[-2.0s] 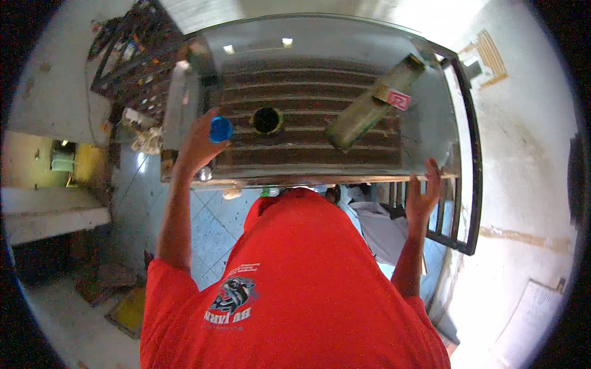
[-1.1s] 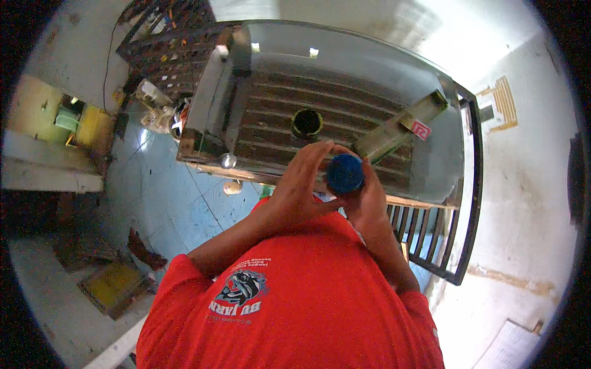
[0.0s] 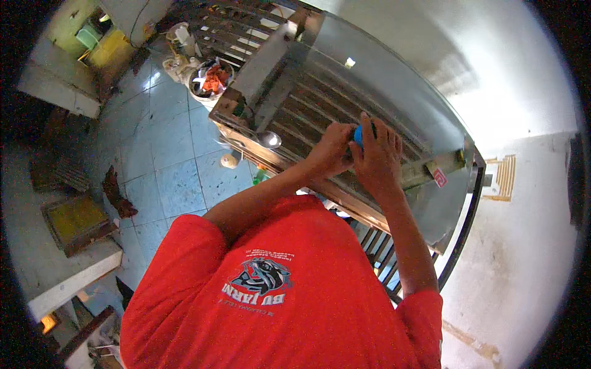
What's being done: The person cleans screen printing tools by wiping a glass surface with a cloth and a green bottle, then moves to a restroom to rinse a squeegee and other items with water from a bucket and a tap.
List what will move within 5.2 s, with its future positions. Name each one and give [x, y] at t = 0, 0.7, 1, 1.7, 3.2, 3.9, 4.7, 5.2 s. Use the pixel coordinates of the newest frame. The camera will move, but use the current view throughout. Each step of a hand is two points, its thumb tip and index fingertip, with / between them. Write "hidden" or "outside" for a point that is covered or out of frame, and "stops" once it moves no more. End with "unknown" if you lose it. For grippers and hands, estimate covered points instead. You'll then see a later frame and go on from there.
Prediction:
blue jar lid: [360, 135] [232, 171] [224, 161] [184, 165] [339, 232] [249, 212] [253, 154] [279, 144]
dark ink jar: [351, 152] [250, 170] [245, 163] [209, 165] [288, 201] [242, 214] [248, 158] [274, 143]
metal spoon: [268, 139] [273, 139] [264, 134] [455, 155] [442, 182] stops
left hand: [358, 159]/[359, 134] [254, 193]/[239, 162] [244, 180]/[223, 148] [213, 183]/[197, 164] [275, 177]/[303, 167] [242, 223]/[266, 186] [247, 165]/[252, 146] [277, 151]/[277, 138]
right hand: [356, 141]/[366, 115] [271, 142]/[282, 135] [268, 138]/[276, 133] [462, 147]/[461, 146] [310, 206]/[340, 168] [242, 207]/[280, 180] [218, 247]/[229, 249] [191, 246]/[202, 250]

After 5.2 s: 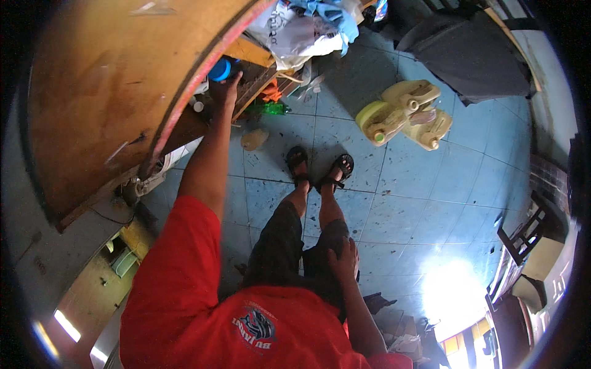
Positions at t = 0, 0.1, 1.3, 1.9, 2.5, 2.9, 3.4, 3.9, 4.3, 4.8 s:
blue jar lid: [219, 69] [218, 65] [235, 58] [242, 59] [242, 59] [242, 59] hidden hidden hidden hidden
dark ink jar: [230, 76] [228, 72] [239, 65] hidden hidden hidden hidden hidden hidden hidden
green plastic bottle: [272, 108] [272, 108] [272, 108] [272, 108] [277, 125] [206, 111] hidden hidden hidden hidden
left hand: [242, 73]/[224, 70] [240, 68]/[222, 66] [254, 67]/[240, 64] [259, 106]/[259, 113] [278, 126]/[269, 123] [215, 111]/[199, 114] [223, 108]/[210, 106] [242, 239]/[233, 228] [62, 173]/[39, 140] [149, 244]/[137, 219]
right hand: [333, 252]/[346, 238] [335, 252]/[348, 237] [334, 254]/[347, 238] [349, 244]/[369, 231] [345, 242]/[361, 227] [334, 252]/[347, 238] [336, 256]/[348, 245] [457, 141]/[465, 119] unknown

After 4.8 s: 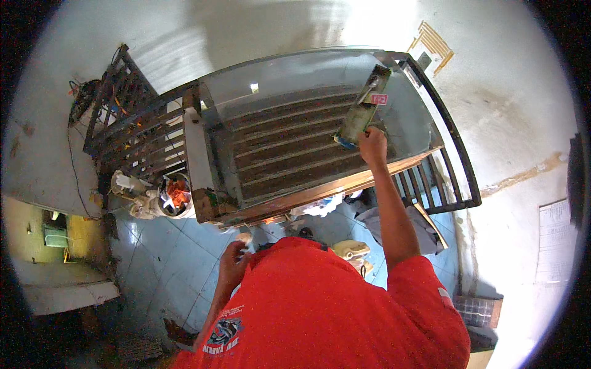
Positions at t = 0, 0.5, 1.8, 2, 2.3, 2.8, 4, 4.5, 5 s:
long coating tray with pink label: [363, 107] [260, 117] [235, 144] stops
light blue cloth: [328, 201] [328, 201] [328, 201] [328, 201] [328, 201] [331, 195] [482, 354] [490, 367] [413, 364]
left hand: [249, 254]/[245, 244] [213, 277]/[211, 271] [229, 276]/[226, 271] [230, 267]/[227, 265] [242, 279]/[238, 276] [210, 312]/[208, 310] [403, 327]/[422, 306] [393, 287]/[389, 286] [391, 331]/[400, 316]
right hand: [360, 134]/[363, 136] [277, 155]/[282, 152] [330, 246]/[332, 240] [321, 279]/[320, 279] [328, 269]/[331, 270] [324, 200]/[326, 198] unknown

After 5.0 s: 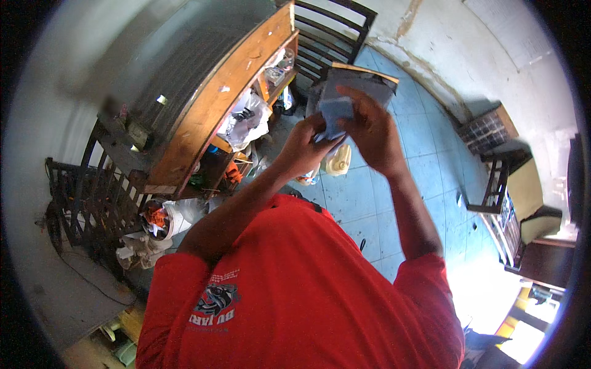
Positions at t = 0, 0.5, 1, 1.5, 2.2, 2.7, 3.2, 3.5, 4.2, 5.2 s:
green plastic bottle: [196, 180] hidden hidden hidden hidden [161, 166] [136, 69] [169, 57] [138, 73] [171, 28]
light blue cloth: [336, 115] [271, 138] [263, 168] [325, 188] [309, 184] outside [281, 44] [273, 68] [299, 79] [305, 62]
left hand: [344, 145]/[340, 124] [273, 144]/[272, 135] [248, 163]/[252, 165] [206, 183]/[201, 184] [214, 188]/[213, 189] [191, 170]/[191, 164] [173, 79]/[185, 80] [204, 78]/[208, 79] [159, 102]/[144, 102] [187, 56]/[171, 57]
right hand: [344, 123]/[340, 97] [287, 124]/[285, 132] [289, 168]/[286, 146] [344, 196]/[349, 185] [345, 186]/[339, 184] outside [239, 115]/[240, 108] [297, 73]/[292, 76] [323, 87]/[318, 88] [327, 72]/[322, 73]

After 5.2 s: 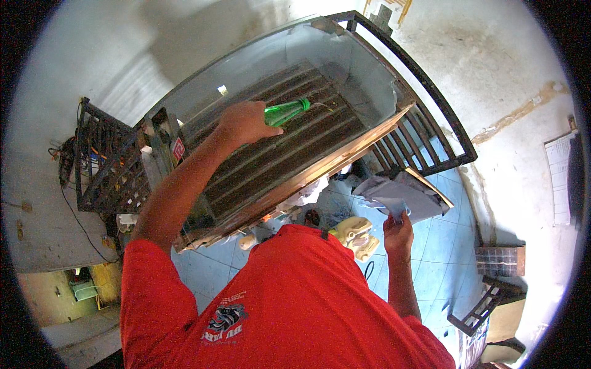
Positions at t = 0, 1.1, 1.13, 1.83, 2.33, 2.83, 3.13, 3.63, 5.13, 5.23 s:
green plastic bottle: [277, 115] [194, 204] [195, 205] [206, 219] [209, 222] [219, 218] [218, 218] [215, 213] [215, 219] [221, 215]
light blue cloth: [393, 207] [333, 87] [338, 82] [333, 93] [329, 101] [349, 83] [338, 83] [290, 112] [291, 115] [310, 104]
left hand: [278, 131]/[256, 114] [205, 211]/[186, 200] [206, 214]/[188, 203] [217, 227]/[196, 216] [216, 231]/[201, 220] [227, 231]/[209, 219] [231, 231]/[205, 218] [228, 226]/[209, 211] [227, 233]/[210, 220] [233, 231]/[212, 217]
right hand: [404, 213]/[400, 210] [340, 106]/[342, 104] [343, 101]/[345, 101] [347, 105]/[346, 99] [333, 106]/[333, 98] [345, 93]/[345, 88] [335, 96]/[331, 89] [295, 121]/[290, 113] [293, 129]/[287, 120] [308, 112]/[305, 104]

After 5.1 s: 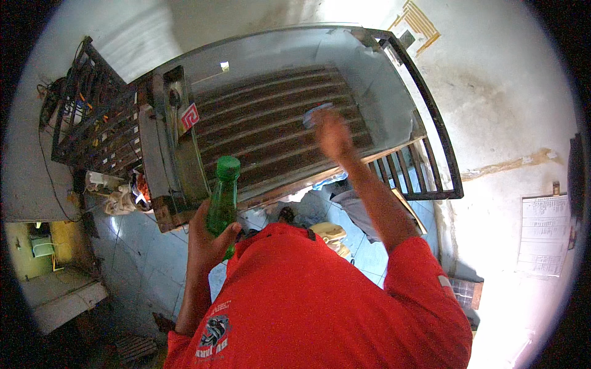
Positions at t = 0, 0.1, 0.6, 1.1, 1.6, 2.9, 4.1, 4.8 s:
green plastic bottle: [223, 205] [230, 202] [231, 199] [232, 200] [236, 196] [250, 186] [316, 146] [321, 125]
light blue cloth: [316, 114] [336, 109] [299, 133] [301, 122] [330, 119] [356, 99] [411, 140] [406, 135]
left hand: [237, 224]/[214, 204] [243, 222]/[217, 200] [246, 217]/[215, 197] [249, 216]/[218, 198] [253, 214]/[223, 198] [266, 201]/[238, 186] [319, 167]/[293, 148] [323, 144]/[299, 129]
right hand: [314, 128]/[310, 118] [332, 116]/[330, 107] [301, 146]/[295, 139] [303, 133]/[298, 128] [331, 121]/[330, 120] [348, 105]/[348, 97] [409, 139]/[409, 135] [401, 135]/[403, 129]

